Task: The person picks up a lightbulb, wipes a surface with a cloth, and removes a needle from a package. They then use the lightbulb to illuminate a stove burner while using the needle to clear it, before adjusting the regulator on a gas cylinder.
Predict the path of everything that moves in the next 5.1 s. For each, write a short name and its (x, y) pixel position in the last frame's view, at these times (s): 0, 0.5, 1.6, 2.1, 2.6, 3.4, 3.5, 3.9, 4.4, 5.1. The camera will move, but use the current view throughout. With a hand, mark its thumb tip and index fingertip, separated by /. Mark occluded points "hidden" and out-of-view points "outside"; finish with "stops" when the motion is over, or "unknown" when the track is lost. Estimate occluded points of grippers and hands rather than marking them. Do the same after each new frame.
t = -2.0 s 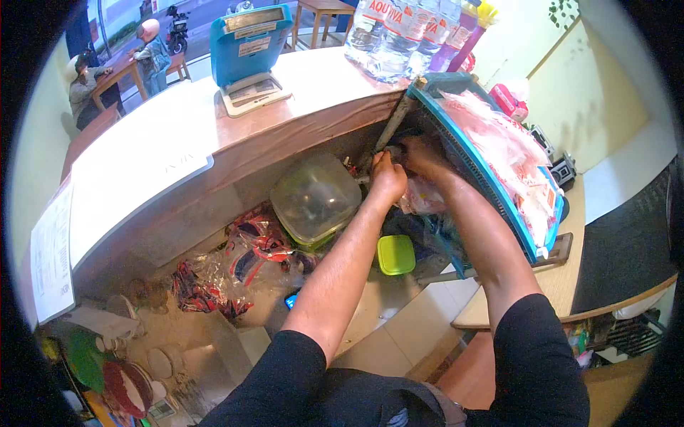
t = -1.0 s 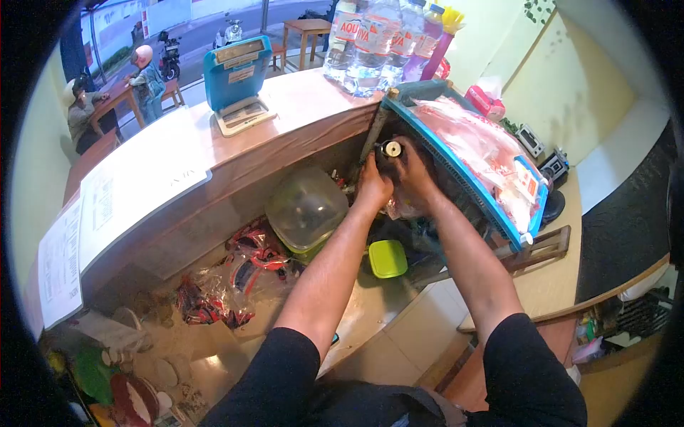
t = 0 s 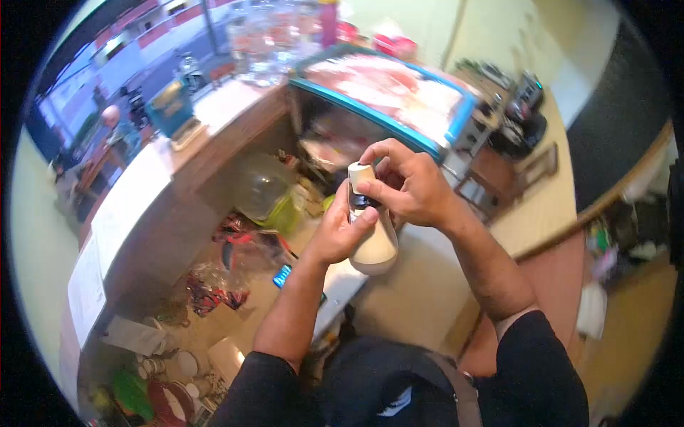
white lightbulb with socket: (371, 230) (545, 415) outside outside (575, 392) (621, 288) (624, 280) (633, 255) (641, 237) (644, 242)
left hand: (375, 207)/(369, 172) (567, 399)/(566, 391) outside (572, 410)/(569, 409) (583, 379)/(580, 377) (624, 274)/(622, 269) (627, 267)/(624, 262) (636, 245)/(632, 240) (644, 228)/(641, 226) (648, 237)/(646, 236)
right hand: (365, 186)/(370, 164) (570, 392)/(573, 385) outside outside (577, 403)/(573, 404) (640, 237)/(642, 228) (637, 224)/(640, 214) (637, 222)/(639, 212) (637, 218)/(638, 210) (637, 202)/(637, 199)

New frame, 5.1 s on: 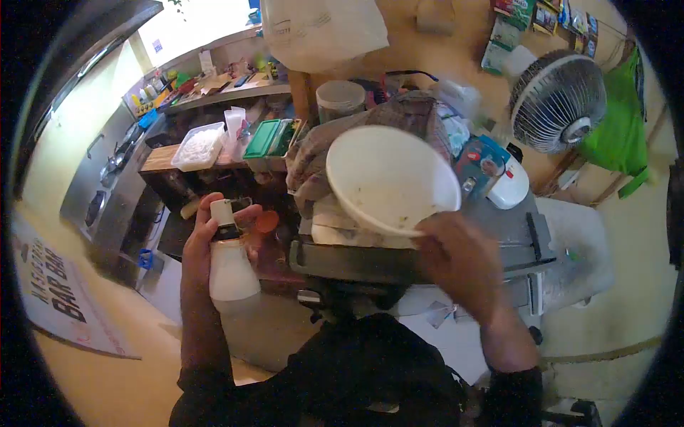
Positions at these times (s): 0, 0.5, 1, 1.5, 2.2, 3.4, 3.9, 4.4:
white lightbulb with socket: (231, 267) (210, 255) (220, 253) (246, 235) (230, 233) (225, 238) (237, 237) (242, 235)
white bowl: (392, 181) (421, 85) (434, 96) stops
brown plaid cloth: (337, 139) (337, 139) (337, 139) (350, 160) (333, 209) (356, 206) stops
left hand: (211, 220)/(218, 191) (197, 218)/(208, 195) (210, 219)/(221, 197) (241, 199)/(253, 181) (229, 206)/(236, 188) (225, 209)/(239, 195) (252, 213)/(275, 197) (260, 212)/(281, 194)
right hand: (424, 240)/(425, 222) (432, 89)/(439, 81) (365, 166)/(363, 122) (324, 191)/(321, 182) (360, 248)/(372, 189) (361, 133)/(356, 113) (381, 74)/(380, 67) (367, 76)/(379, 83)

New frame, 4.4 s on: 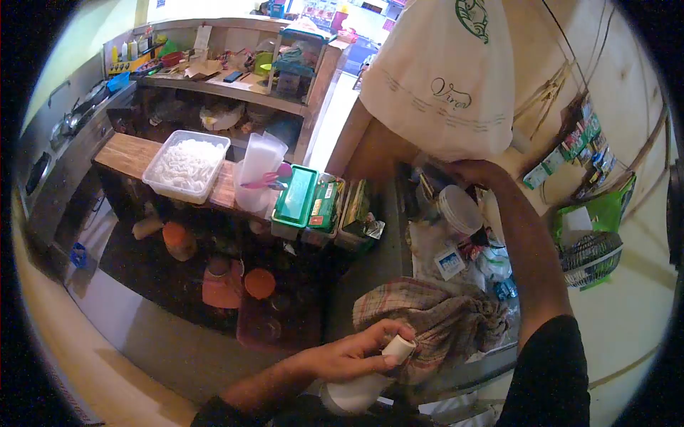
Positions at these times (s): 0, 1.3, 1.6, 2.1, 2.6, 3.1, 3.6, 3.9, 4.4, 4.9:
white lightbulb with socket: (358, 386) (366, 384) (378, 375) (434, 408) (564, 409) (542, 375) (535, 332) (537, 327) (530, 326) (518, 322)
clear plastic needle case: hidden hidden hidden (576, 301) (528, 411) (547, 391) (557, 363) (560, 346) (553, 342) (550, 341)
left hand: (396, 364)/(411, 338) (401, 358)/(414, 328) (413, 347)/(422, 319) (431, 378)/(444, 336) (571, 385)/(567, 354) (542, 371)/(549, 354) (537, 333)/(540, 318) (537, 329)/(539, 314) (530, 319)/(531, 304) (522, 314)/(517, 301)
right hand: (445, 166)/(450, 176) (463, 159)/(465, 153) (492, 156)/(495, 148) (574, 319)/(579, 295) (536, 409)/(536, 402) (550, 392)/(553, 386) (560, 364)/(562, 360) (563, 346)/(564, 341) (558, 340)/(557, 335) (556, 340)/(554, 337)

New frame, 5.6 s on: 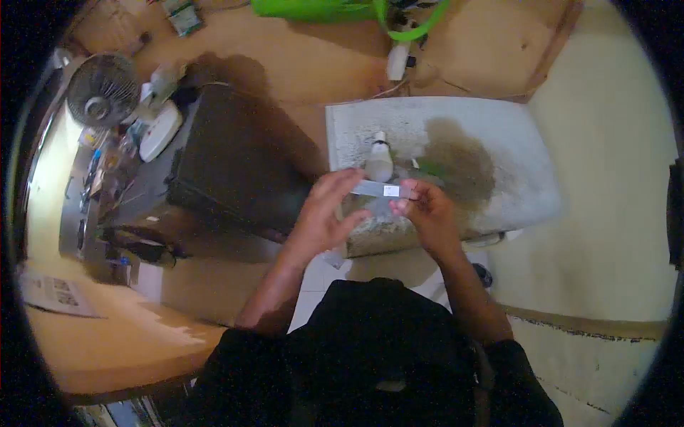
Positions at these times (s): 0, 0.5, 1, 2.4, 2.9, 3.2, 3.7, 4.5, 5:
clear plastic needle case: (383, 190) (281, 231) (271, 243) (271, 281) (256, 303) (270, 306) (270, 303) (247, 327) (252, 341)
left hand: (362, 202)/(358, 172) (277, 254)/(276, 234) (280, 268)/(282, 251) (267, 303)/(241, 277) (255, 308)/(247, 287) (274, 313)/(264, 291) (275, 312)/(271, 301) (234, 333)/(231, 313) (249, 348)/(247, 327)
right hand: (402, 203)/(404, 184) (287, 229)/(284, 206) (274, 237)/(263, 218) (299, 275)/(292, 270) (280, 312)/(269, 299) (292, 318)/(273, 304) (293, 318)/(275, 301) (258, 307)/(237, 306) (256, 324)/(239, 331)

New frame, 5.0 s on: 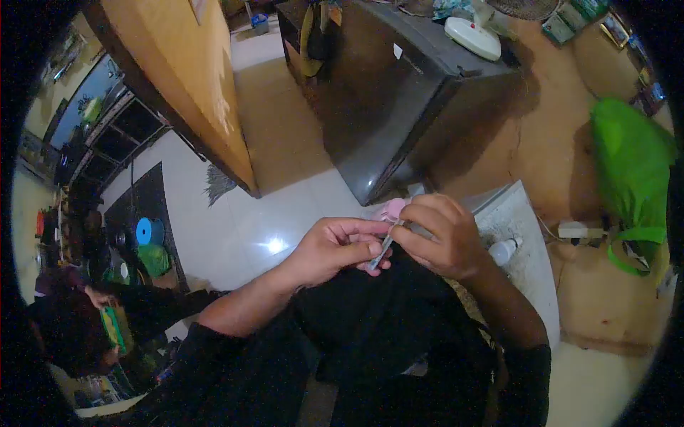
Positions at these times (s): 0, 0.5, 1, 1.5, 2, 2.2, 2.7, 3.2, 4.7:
clear plastic needle case: (385, 246) (381, 252) (372, 231) (384, 254) (387, 253) (387, 251) (388, 245) (386, 248) hidden
left hand: (376, 246)/(391, 229) (374, 252)/(389, 233) (363, 238)/(369, 216) (379, 255)/(378, 235) (387, 259)/(381, 243) (388, 256)/(380, 239) (389, 257)/(382, 233) (383, 252)/(380, 235) (310, 222)/(319, 217)
right hand: (407, 243)/(400, 230) (401, 245)/(397, 235) (389, 260)/(388, 239) (384, 248)/(385, 236) (389, 252)/(395, 241) (391, 248)/(392, 238) (390, 245)/(398, 236) (386, 247)/(392, 234) (384, 269)/(389, 259)

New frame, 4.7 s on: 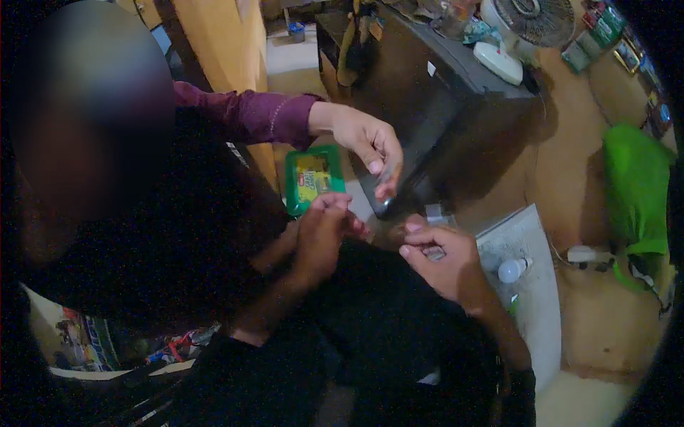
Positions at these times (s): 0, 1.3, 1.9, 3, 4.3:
clear plastic needle case: hidden (406, 173) (397, 172) (410, 189) (421, 169)
left hand: (340, 202)/(348, 201) (396, 206)/(368, 170) (415, 194)/(388, 151) (415, 194)/(395, 158) (434, 183)/(423, 149)
right hand: (407, 249)/(412, 240) (445, 196)/(446, 177) (415, 185)/(405, 164) (446, 210)/(440, 190) (447, 195)/(453, 191)

